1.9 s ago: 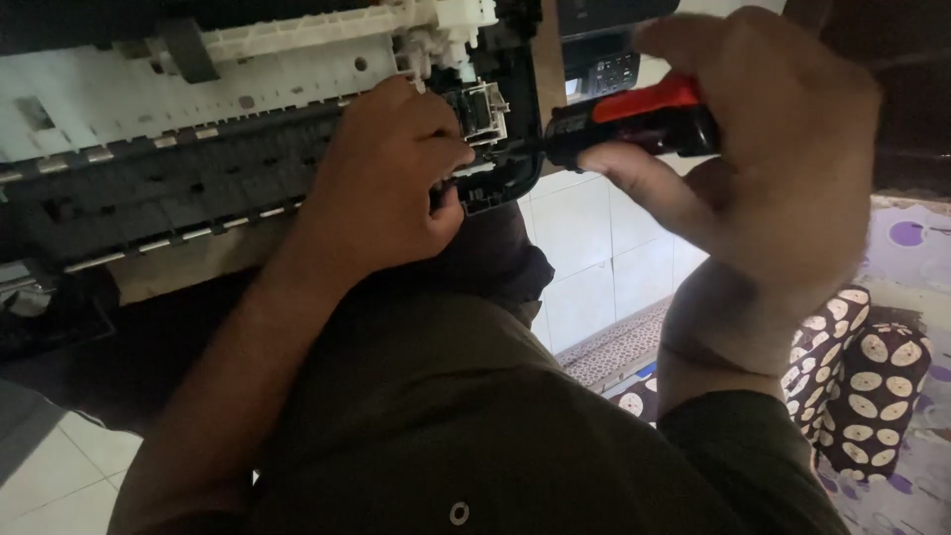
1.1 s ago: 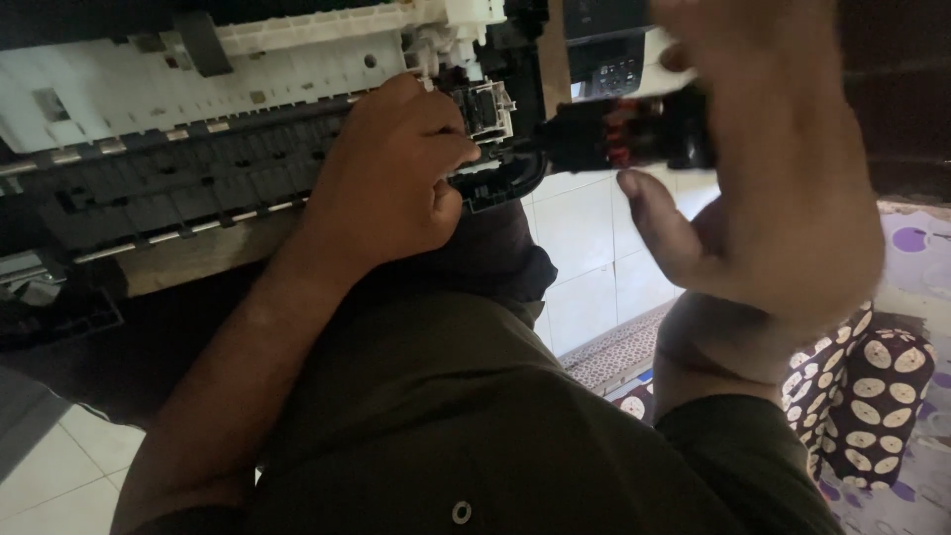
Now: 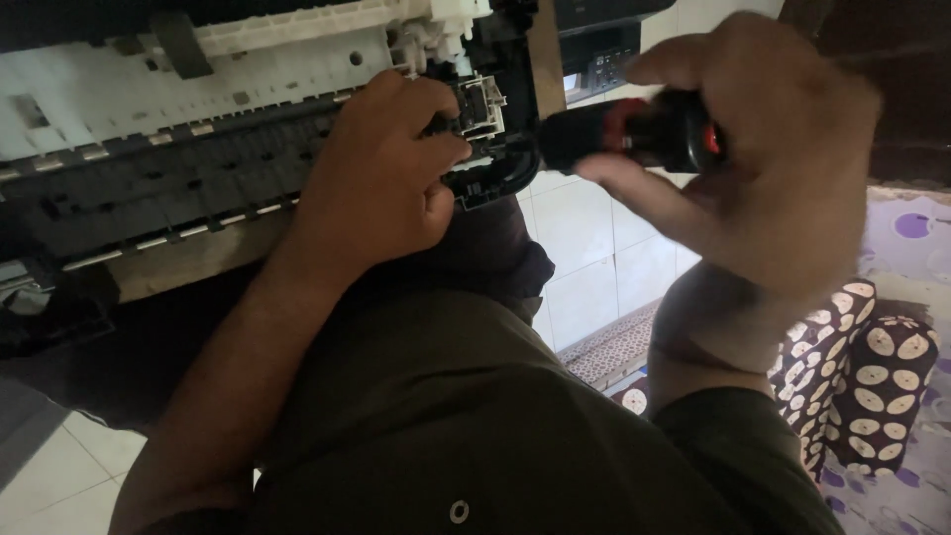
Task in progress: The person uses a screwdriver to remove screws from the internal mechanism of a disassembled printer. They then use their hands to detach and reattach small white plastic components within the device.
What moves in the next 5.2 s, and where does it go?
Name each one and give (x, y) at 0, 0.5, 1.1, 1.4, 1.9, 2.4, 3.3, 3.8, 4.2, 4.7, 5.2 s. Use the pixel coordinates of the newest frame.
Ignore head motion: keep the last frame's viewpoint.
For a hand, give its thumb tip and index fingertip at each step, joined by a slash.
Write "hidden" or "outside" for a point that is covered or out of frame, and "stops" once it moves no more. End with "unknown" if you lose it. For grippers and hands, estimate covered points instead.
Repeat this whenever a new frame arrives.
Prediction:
red and black screwdriver: (621, 134) (618, 124) (616, 121) (616, 136) (617, 150) (613, 108) (617, 153) (619, 139) (625, 133) (613, 143) (622, 136)
left hand: (430, 176)/(458, 155) (429, 171)/(460, 157) (427, 172)/(459, 161) (427, 174)/(461, 156) (432, 161)/(456, 158) (441, 154)/(462, 154) (441, 161)/(452, 156) (435, 162)/(451, 153) (435, 162)/(456, 153) (424, 155)/(455, 138) (420, 157)/(451, 142)
right hand: (564, 158)/(636, 83) (590, 157)/(667, 31) (611, 175)/(716, 48) (588, 191)/(652, 37) (566, 191)/(623, 116) (600, 145)/(676, 38) (575, 185)/(614, 151) (567, 186)/(653, 60) (582, 175)/(648, 87) (572, 187)/(616, 107) (562, 166)/(636, 62)

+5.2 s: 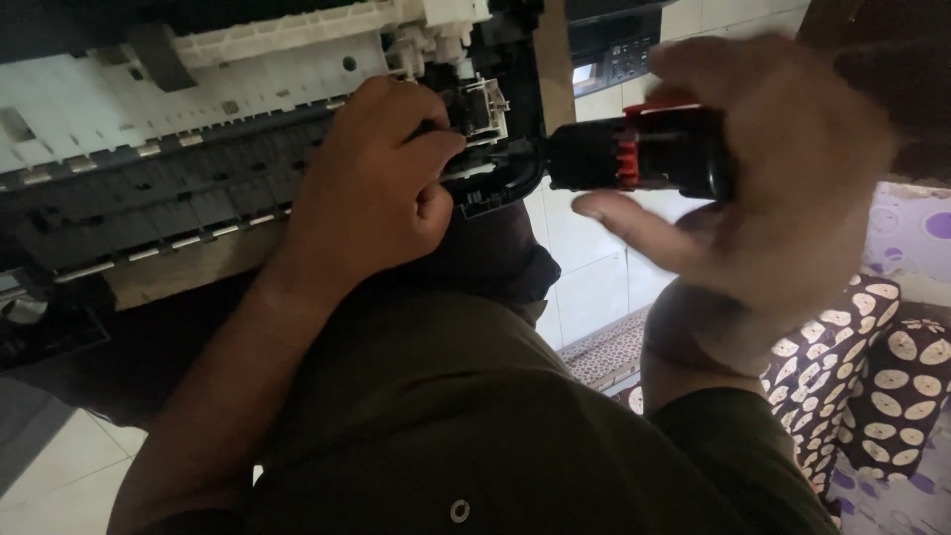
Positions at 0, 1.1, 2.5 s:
right hand: (566, 183)/(648, 75) (554, 191)/(654, 67) (561, 156)/(666, 99)

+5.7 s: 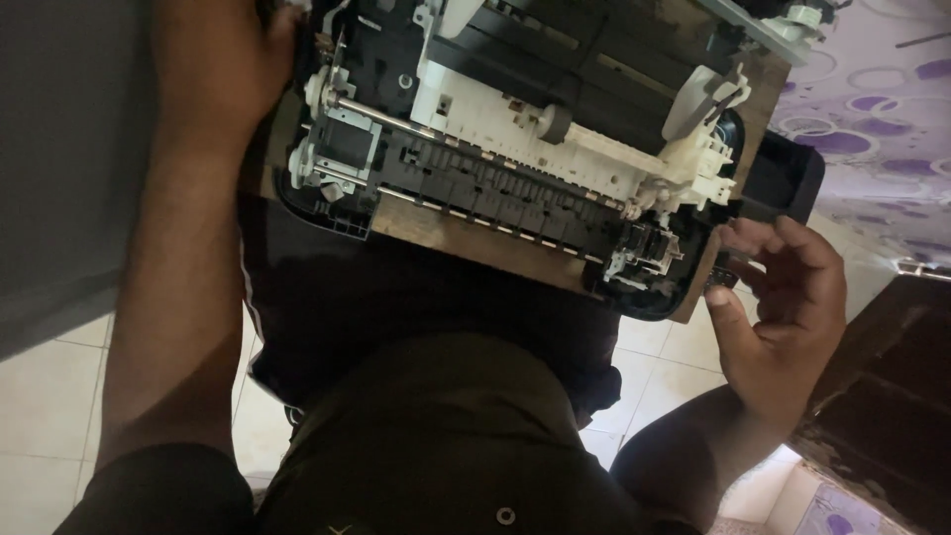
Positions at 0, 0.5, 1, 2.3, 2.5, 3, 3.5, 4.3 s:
small white plastic clip: hidden hidden hidden (252, 42) (227, 52) (265, 74) (250, 139) (554, 276)
right hand: (713, 282)/(781, 227) (709, 281)/(775, 223) (701, 287)/(767, 227) (684, 283)/(745, 225) (689, 282)/(748, 224) (682, 281)/(736, 223) (679, 279)/(713, 253) (553, 296)/(555, 278)

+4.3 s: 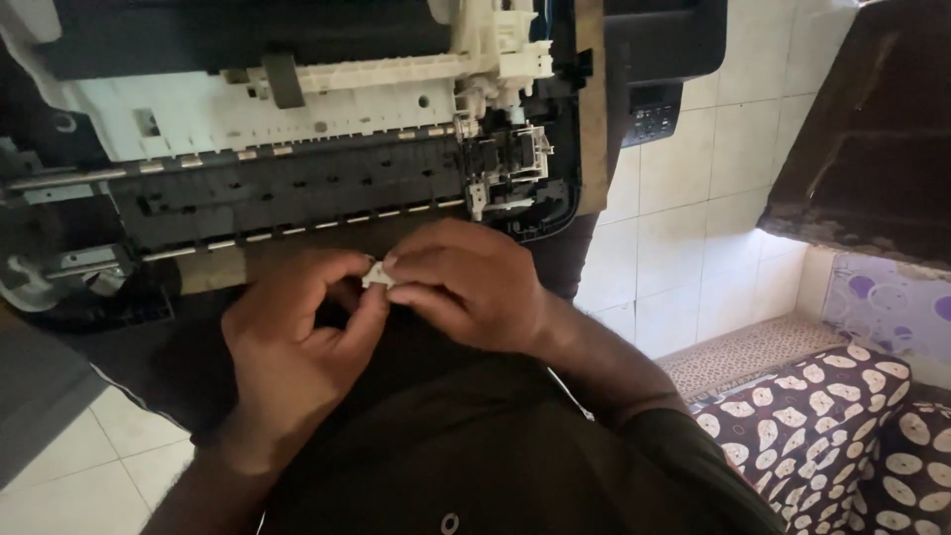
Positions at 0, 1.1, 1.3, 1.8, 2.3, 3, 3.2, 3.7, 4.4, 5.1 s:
small white plastic clip: (377, 275) outside outside hidden hidden outside outside hidden hidden hidden
long white plastic bracket: hidden outside outside hidden hidden (435, 209) (450, 217) (543, 132) (522, 112) (520, 116)
left hand: (374, 277)/(365, 261) outside outside unknown
right hand: (390, 296)/(385, 272) (444, 251)/(444, 228) (459, 244)/(458, 221) (475, 248)/(476, 219) (476, 242)/(473, 215) (426, 237)/(425, 164) (453, 235)/(464, 179) (567, 144)/(590, 96) (557, 116)/(560, 95) (553, 122)/(556, 107)

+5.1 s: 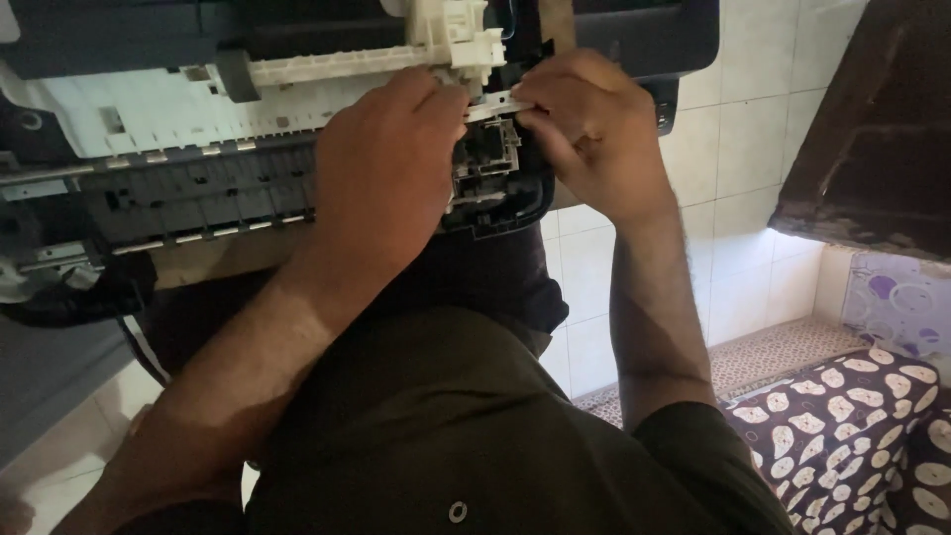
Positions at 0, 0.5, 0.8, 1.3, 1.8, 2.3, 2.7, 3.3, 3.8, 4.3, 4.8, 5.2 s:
long white plastic bracket: (490, 106) (578, 82) (571, 91) (552, 99) (552, 108) (474, 245) (484, 173) (469, 121) (474, 119) stops
left hand: (461, 120)/(465, 92) (500, 190)/(479, 132) (497, 171)/(468, 148) (463, 138)/(468, 160) (459, 169)/(459, 184) (502, 266)/(484, 198) (456, 199)/(443, 163) (452, 187)/(433, 125) (477, 204)/(450, 144) (470, 180)/(444, 114) (442, 138)/(433, 133) (449, 130)/(439, 140)
right hand: (519, 109)/(520, 93) (594, 77)/(595, 67) (586, 81)/(587, 69) (570, 85)/(574, 75) (578, 90)/(582, 85) (503, 215)/(511, 218) (520, 154)/(527, 157) (498, 118)/(504, 109) (519, 111)/(513, 109) (523, 111)/(522, 102) (531, 121)/(529, 112) (516, 108)/(517, 106)

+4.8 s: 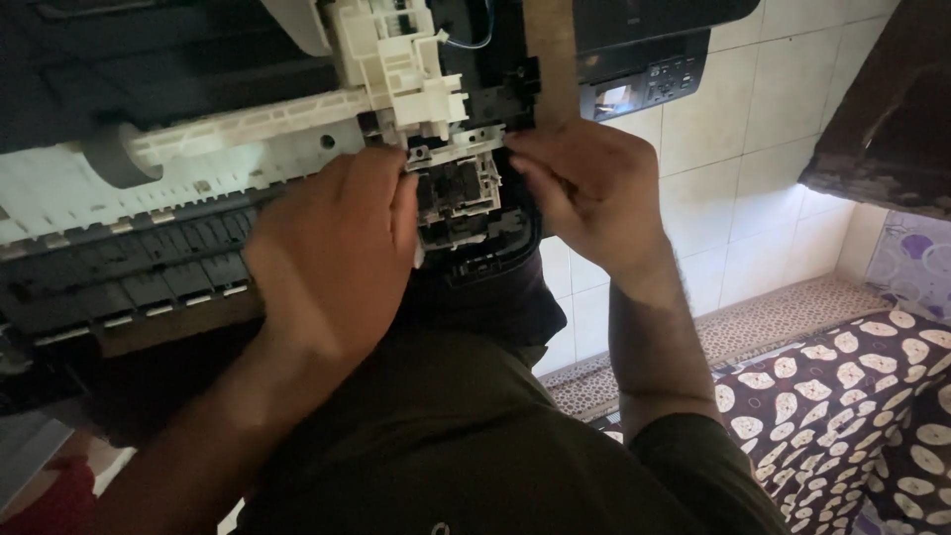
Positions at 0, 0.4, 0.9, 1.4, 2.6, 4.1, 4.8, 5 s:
left hand: (407, 181)/(395, 177) (413, 174)/(402, 188) (383, 184)/(399, 207) (407, 200)/(416, 157) (443, 224)/(426, 168) (462, 234)/(418, 151) (447, 231)/(422, 165) (453, 230)/(419, 169)
right hand: (513, 162)/(512, 148) (495, 144)/(496, 142) (499, 145)/(503, 144) (487, 144)/(502, 146) (499, 129)/(509, 150) (503, 144)/(492, 152) (491, 146)/(486, 148) (487, 154)/(488, 154)

